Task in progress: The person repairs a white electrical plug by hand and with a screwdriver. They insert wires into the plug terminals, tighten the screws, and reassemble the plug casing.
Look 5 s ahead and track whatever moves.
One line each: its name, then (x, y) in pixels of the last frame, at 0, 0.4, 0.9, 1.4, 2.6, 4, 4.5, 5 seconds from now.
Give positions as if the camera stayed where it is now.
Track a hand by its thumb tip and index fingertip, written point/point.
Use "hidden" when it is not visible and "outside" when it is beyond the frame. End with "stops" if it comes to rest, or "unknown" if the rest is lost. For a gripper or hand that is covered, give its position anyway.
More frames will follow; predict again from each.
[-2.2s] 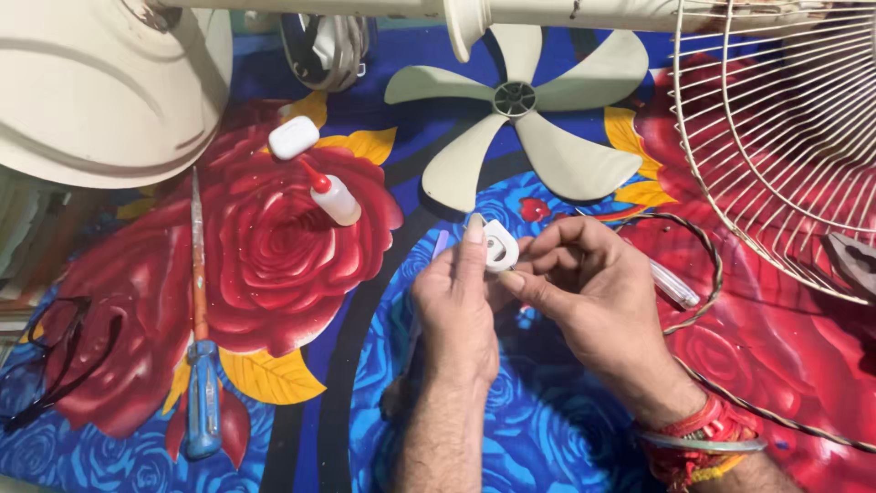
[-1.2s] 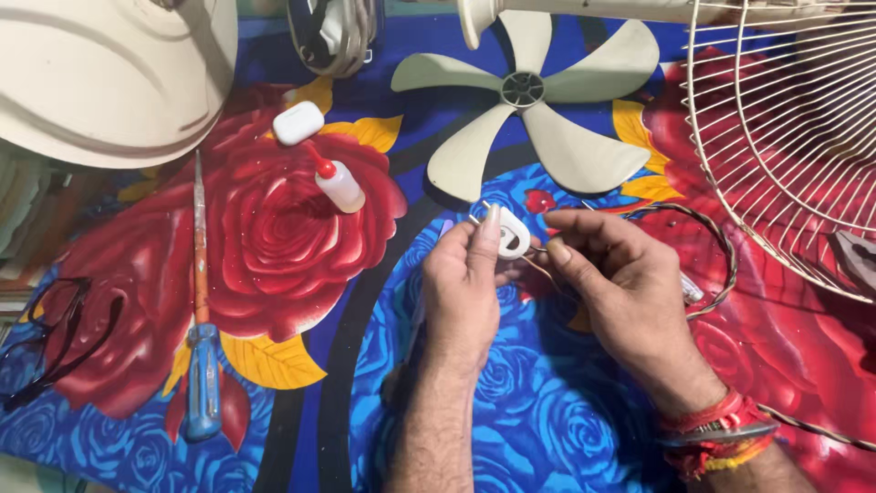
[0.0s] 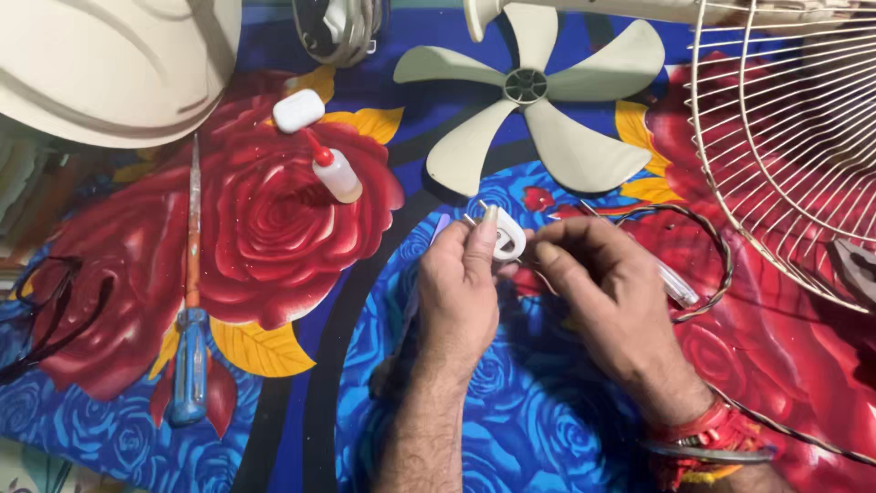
white electrical plug: (505, 236) (533, 241) (547, 223) (543, 220) (544, 232) (620, 289) (612, 273) (525, 232)
clear-handled tester screwdriver: (668, 279) (668, 279) (668, 279) (668, 279) (668, 279) (668, 279) (668, 279) (652, 253)
twisted power cord: (728, 263) (741, 273) (740, 269) (744, 272) (726, 275) (671, 212) (683, 212) (612, 340)
left hand: (488, 216)/(507, 231) (513, 223)/(535, 240) (547, 234)/(552, 228) (557, 229)/(558, 220) (554, 240)/(547, 225) (600, 282)/(615, 267) (590, 275)/(593, 259) (527, 230)/(513, 210)
right hand: (545, 254)/(542, 234) (540, 243)/(536, 224) (562, 236)/(557, 216) (560, 234)/(559, 208) (555, 282)/(571, 263) (655, 288)/(631, 285) (648, 267)/(626, 245) (639, 266)/(665, 233)

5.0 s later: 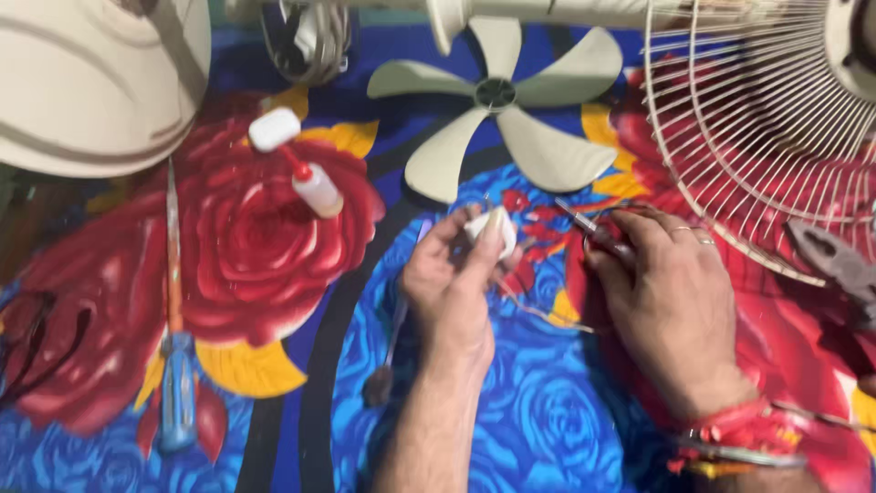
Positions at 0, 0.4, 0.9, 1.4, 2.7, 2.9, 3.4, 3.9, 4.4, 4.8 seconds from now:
white electrical plug: (493, 231) (482, 227) (494, 190) (510, 126) (521, 215) (517, 222) (518, 218) (521, 227) (534, 239) (527, 232)
clear-handled tester screwdriver: (605, 238) (619, 205) (594, 205) (583, 97) (593, 125) (584, 126) (574, 127) (547, 155) (547, 173) (553, 171)
twisted power cord: (582, 327) (589, 259) (755, 217) stops
left hand: (495, 229)/(480, 211) (479, 228)/(456, 223) (477, 198)/(464, 194) (490, 129)/(491, 132) (507, 216)/(492, 214) (507, 219)/(495, 220) (505, 214)/(492, 217) (513, 225)/(501, 227) (530, 233)/(517, 236) (530, 235)/(516, 233)
right hand: (600, 255)/(620, 223) (621, 220)/(636, 222) (578, 229)/(588, 209) (591, 170)/(597, 129) (607, 204)/(589, 156) (601, 198)/(587, 150) (600, 211)/(579, 149) (600, 227)/(552, 191) (580, 199)/(589, 197) (552, 214)/(575, 175)

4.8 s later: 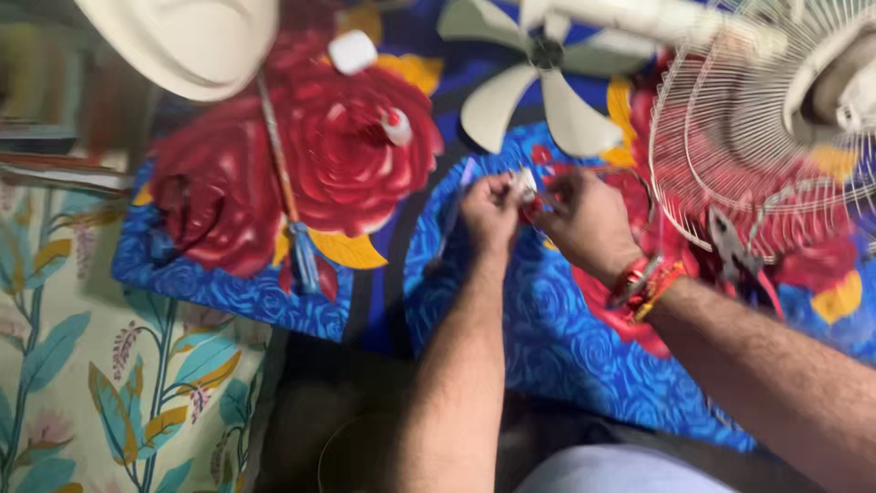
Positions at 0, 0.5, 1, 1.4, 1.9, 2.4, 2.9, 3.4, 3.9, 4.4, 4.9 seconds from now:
white electrical plug: (523, 185) (526, 194) (523, 191) (525, 190) (535, 191) (541, 202) stops
clear-handled tester screwdriver: (545, 200) (552, 203) (553, 211) (549, 208) (568, 222) (557, 227) (562, 232) (553, 230) (555, 230) (562, 241) (566, 238)
left hand: (524, 188)/(515, 183) (523, 192)/(513, 185) (522, 193)/(514, 186) (527, 192)/(519, 185) (533, 191)/(531, 180) (538, 205)/(537, 193) (538, 208)/(538, 195) (541, 208)/(542, 197) (540, 209)/(541, 195) (537, 207)/(537, 195) (544, 209)/(545, 195)
right hand: (539, 209)/(557, 188) (570, 228)/(565, 205) (556, 215)/(553, 204) (558, 225)/(562, 221) (562, 223)/(569, 215) (562, 228)/(559, 241) (563, 249)/(570, 246) (557, 244)/(566, 239) (566, 239)/(573, 239) (555, 244)/(568, 246) (569, 232)/(566, 239)

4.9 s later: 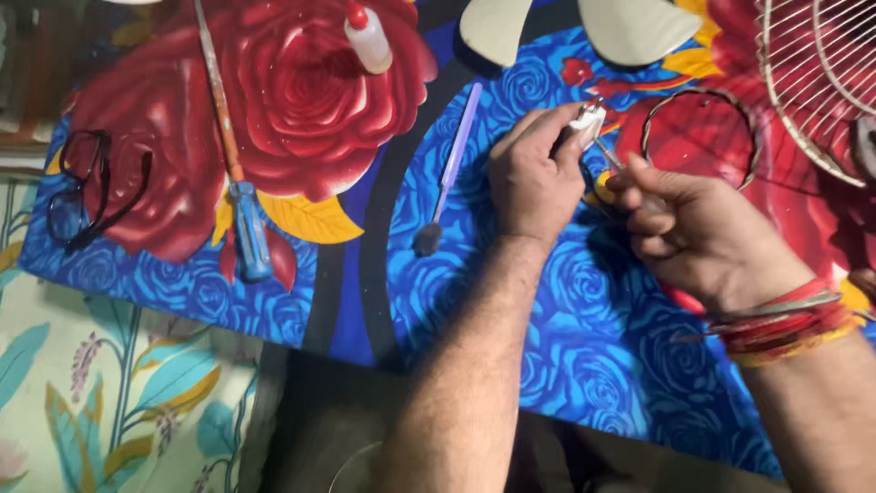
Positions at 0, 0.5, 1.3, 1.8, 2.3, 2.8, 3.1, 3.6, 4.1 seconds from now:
clear-handled tester screwdriver: (623, 170) (634, 156) (606, 157) (611, 150) (603, 154) (628, 167) (612, 156) (610, 166) (605, 153)
right hand: (628, 159)/(623, 172) (638, 174)/(656, 177) (616, 183)/(628, 183) (629, 152)/(648, 154) (609, 148)/(628, 160) (620, 173)/(645, 169) (612, 173)/(631, 184) (612, 149)/(611, 168) (618, 158)/(622, 179)

